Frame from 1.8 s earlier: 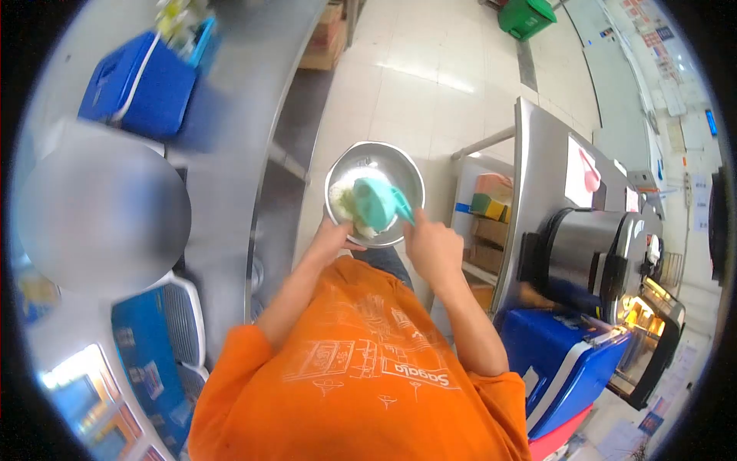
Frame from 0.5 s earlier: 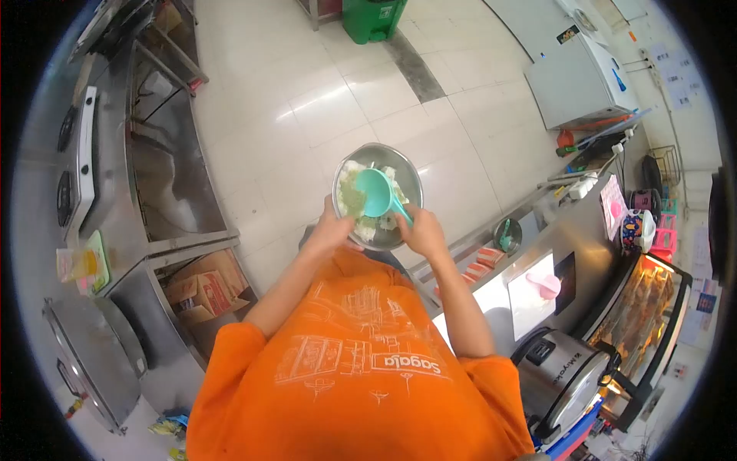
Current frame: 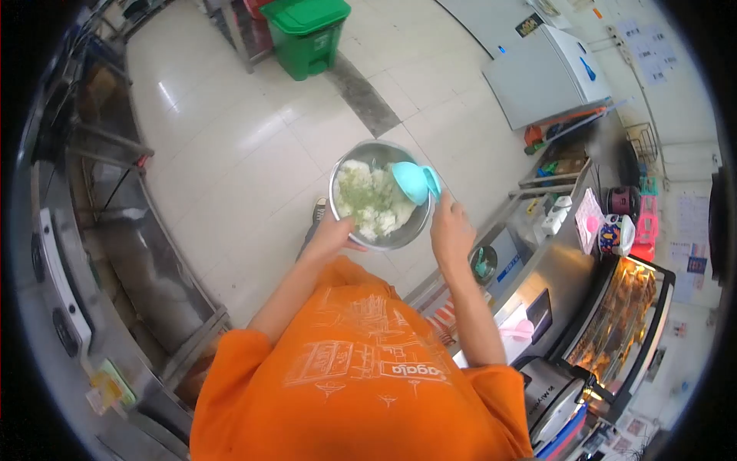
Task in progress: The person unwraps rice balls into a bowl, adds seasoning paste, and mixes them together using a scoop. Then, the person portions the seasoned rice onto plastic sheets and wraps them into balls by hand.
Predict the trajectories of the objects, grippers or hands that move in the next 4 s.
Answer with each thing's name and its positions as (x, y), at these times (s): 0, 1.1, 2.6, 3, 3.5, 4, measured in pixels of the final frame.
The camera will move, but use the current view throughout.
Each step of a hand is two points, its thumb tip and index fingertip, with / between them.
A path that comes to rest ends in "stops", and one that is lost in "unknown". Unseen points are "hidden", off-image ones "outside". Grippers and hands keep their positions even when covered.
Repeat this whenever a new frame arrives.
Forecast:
steel mixing bowl of seasoned rice: (380, 195) (506, 79) outside outside outside (548, 107)
teal plastic rice scoop: (415, 182) (527, 81) outside outside outside (551, 103)
left hand: (356, 221)/(347, 194) (490, 74)/(484, 77) outside outside (476, 5)/(465, 14) (551, 94)/(549, 111)
right hand: (431, 219)/(440, 202) (539, 90)/(540, 98) outside outside outside (544, 84)/(539, 80)

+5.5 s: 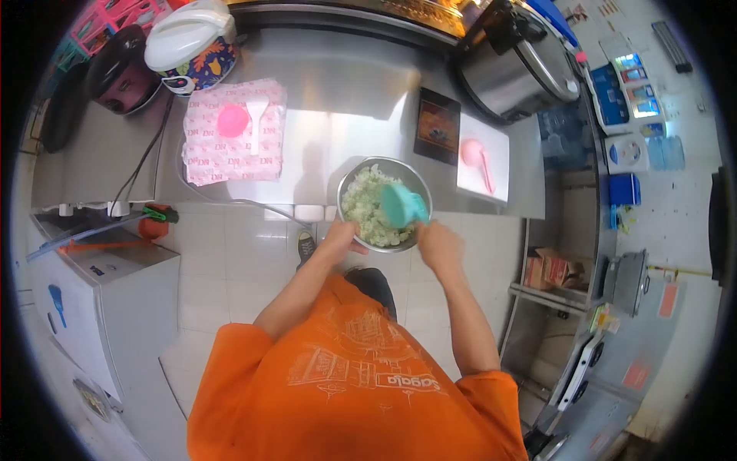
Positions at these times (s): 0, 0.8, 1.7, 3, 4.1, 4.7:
steel mixing bowl of seasoned rice: (383, 204) (369, 168) (366, 170) (370, 174) (373, 175) (382, 177)
teal plastic rice scoop: (402, 205) (373, 174) (391, 181) (368, 182) (377, 156) (377, 185)
left hand: (359, 229)/(359, 209) (346, 184)/(343, 165) (341, 181)/(330, 159) (340, 194)/(328, 175) (336, 173)/(332, 160) (356, 169)/(353, 155)
right hand: (418, 222)/(429, 232) (400, 188)/(410, 188) (404, 194)/(414, 200) (387, 198)/(399, 204) (401, 181)/(405, 172) (382, 204)/(383, 219)

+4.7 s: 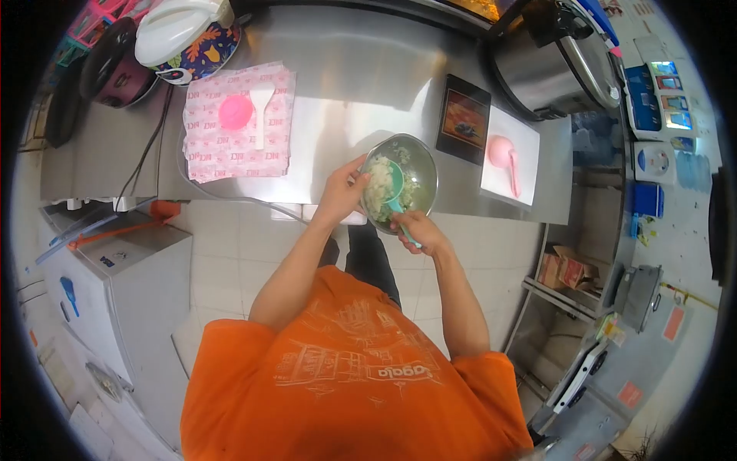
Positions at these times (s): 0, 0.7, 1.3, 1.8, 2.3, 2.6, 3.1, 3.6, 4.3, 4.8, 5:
steel mixing bowl of seasoned rice: (398, 183) (384, 178) (387, 177) (390, 183) (388, 182) (387, 181) (384, 181) (384, 181) (384, 181) (384, 181) (375, 180)
teal plastic rice scoop: (393, 191) (384, 196) (400, 197) (396, 187) (379, 184) (396, 196) (385, 202) (385, 203) (403, 193) (387, 168) (360, 192)
left hand: (369, 176)/(367, 157) (343, 177)/(342, 160) (356, 172)/(351, 155) (352, 188)/(347, 170) (348, 190)/(344, 172) (346, 185)/(341, 167) (360, 205)/(361, 197) (358, 206)/(359, 205) (278, 260)/(270, 261) (298, 240)/(296, 234) (339, 205)/(331, 180)
right hand: (397, 214)/(397, 229) (411, 204)/(424, 216) (409, 213)/(423, 220) (419, 209)/(427, 217) (399, 200)/(411, 211) (420, 208)/(436, 216) (405, 218)/(415, 226) (403, 219)/(412, 228) (424, 210)/(435, 215) (410, 202)/(417, 193) (390, 219)/(395, 207)

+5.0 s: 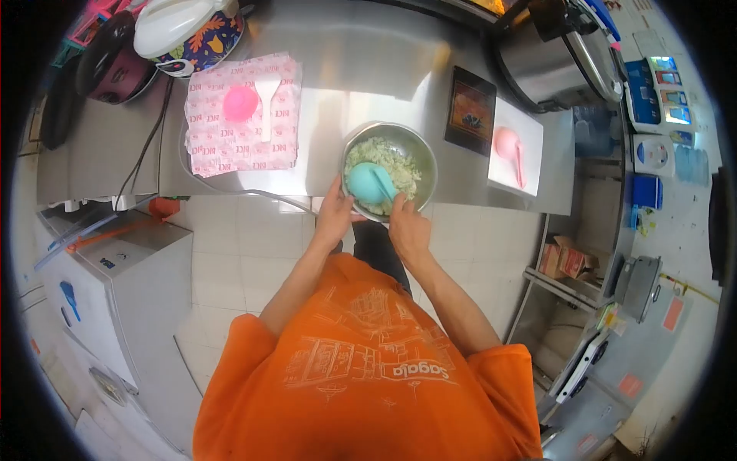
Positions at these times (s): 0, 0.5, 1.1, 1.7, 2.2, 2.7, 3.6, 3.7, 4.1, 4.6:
steel mixing bowl of seasoned rice: (389, 171) (389, 178) (394, 176) (397, 170) (407, 178) (392, 173) stops
teal plastic rice scoop: (372, 183) (389, 189) (414, 174) (396, 176) (397, 183) (420, 186) (433, 189) (431, 189) (424, 185) (424, 185)
pink plastic rice scoop: (508, 148) (508, 148) (508, 148) (508, 148) (508, 148) (508, 148) (485, 97) (422, 73) (377, 83) (367, 88)
left hand: (352, 196)/(342, 172) (345, 178)/(348, 156) (353, 185)/(350, 163) (356, 173)/(353, 155) (373, 187)/(373, 164) (326, 177)/(322, 156) (495, 100)/(494, 97) (438, 79)/(440, 72) (404, 85)/(408, 68) (530, 152)/(530, 132)
right hand: (403, 210)/(407, 198) (423, 207)/(427, 197) (426, 202)/(433, 206) (417, 199)/(427, 204) (404, 211)/(406, 227) (420, 209)/(418, 227) (437, 207)/(442, 228) (432, 204)/(437, 227) (501, 150)/(502, 147) (534, 133)/(533, 133)

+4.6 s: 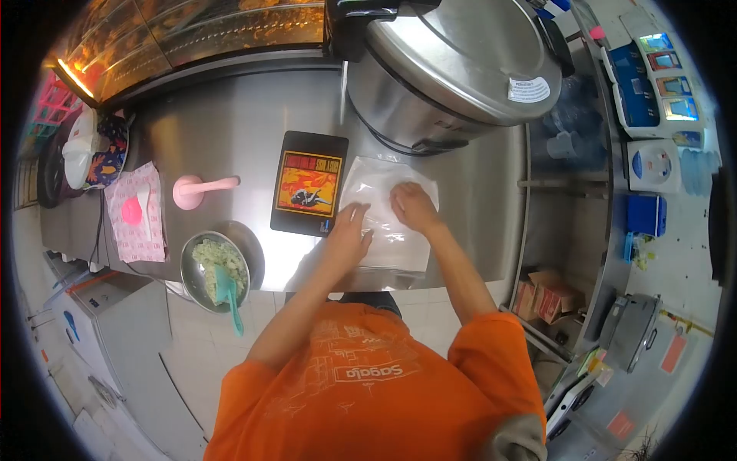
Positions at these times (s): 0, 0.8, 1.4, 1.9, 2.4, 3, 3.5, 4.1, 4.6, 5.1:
clear plastic pack of white sheets: (388, 217) (385, 230) (444, 257) (478, 263) (463, 238) (422, 236) (415, 234) stops
loose white wrapping sheets: hidden hidden hidden hidden (575, 300) (458, 233) stops
grey-green wiping cloth: (518, 440) (518, 440) hidden hidden hidden hidden (579, 389) (421, 171) (379, 173) (369, 247)
left hand: (367, 234)/(364, 207) (343, 254)/(330, 244) (448, 201)/(439, 206) (489, 196)/(480, 195) (477, 193)/(472, 173) (406, 227)/(403, 203) (281, 271)/(277, 258) (295, 308)/(295, 302) (252, 335)/(258, 331) (206, 305)/(208, 295)
right hand: (395, 197)/(396, 196) (403, 196)/(408, 191) (475, 288)/(469, 284) (508, 321)/(503, 312) (547, 349)/(543, 338) (488, 294)/(484, 294) (553, 352)/(569, 320) (413, 182)/(417, 168) (371, 188)/(384, 169) (362, 267)/(360, 249)

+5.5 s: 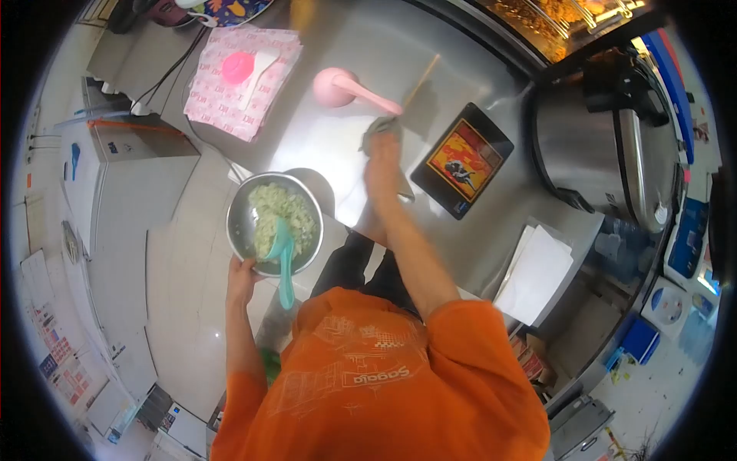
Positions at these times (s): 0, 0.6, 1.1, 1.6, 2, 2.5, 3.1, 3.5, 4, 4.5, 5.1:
steel mixing bowl of seasoned rice: (274, 224) (204, 261) (209, 252) (238, 220) (287, 178) (251, 185) (220, 170) (230, 153) (331, 176) (432, 251) (507, 243)
teal plastic rice scoop: (281, 249) (281, 249) (281, 249) (281, 249) (281, 249) (281, 249) (281, 249) (281, 249) (350, 193) (428, 234) (530, 274)
grey-green wiping cloth: (381, 136) (276, 203) (294, 112) (347, 237) (390, 157) (403, 56) (296, 20) (361, 159) (365, 167) (370, 176) (370, 176)
left hand: (253, 257)/(252, 243) (204, 303)/(201, 291) (208, 292)/(207, 278) (226, 262)/(225, 249) (267, 220)/(268, 206) (239, 228)/(240, 214) (216, 213)/(214, 205) (216, 197)/(218, 184) (287, 213)/(278, 181) (385, 262)/(389, 229) (478, 268)/(467, 257)
right hand: (360, 172)/(361, 153) (275, 196)/(263, 195) (274, 141)/(264, 135) (357, 233)/(344, 229) (375, 193)/(371, 163) (379, 63)/(395, 34) (292, 16)/(284, 21) (348, 131)/(343, 130) (327, 233)/(346, 226) (415, 280)/(415, 272) (537, 313)/(545, 307)

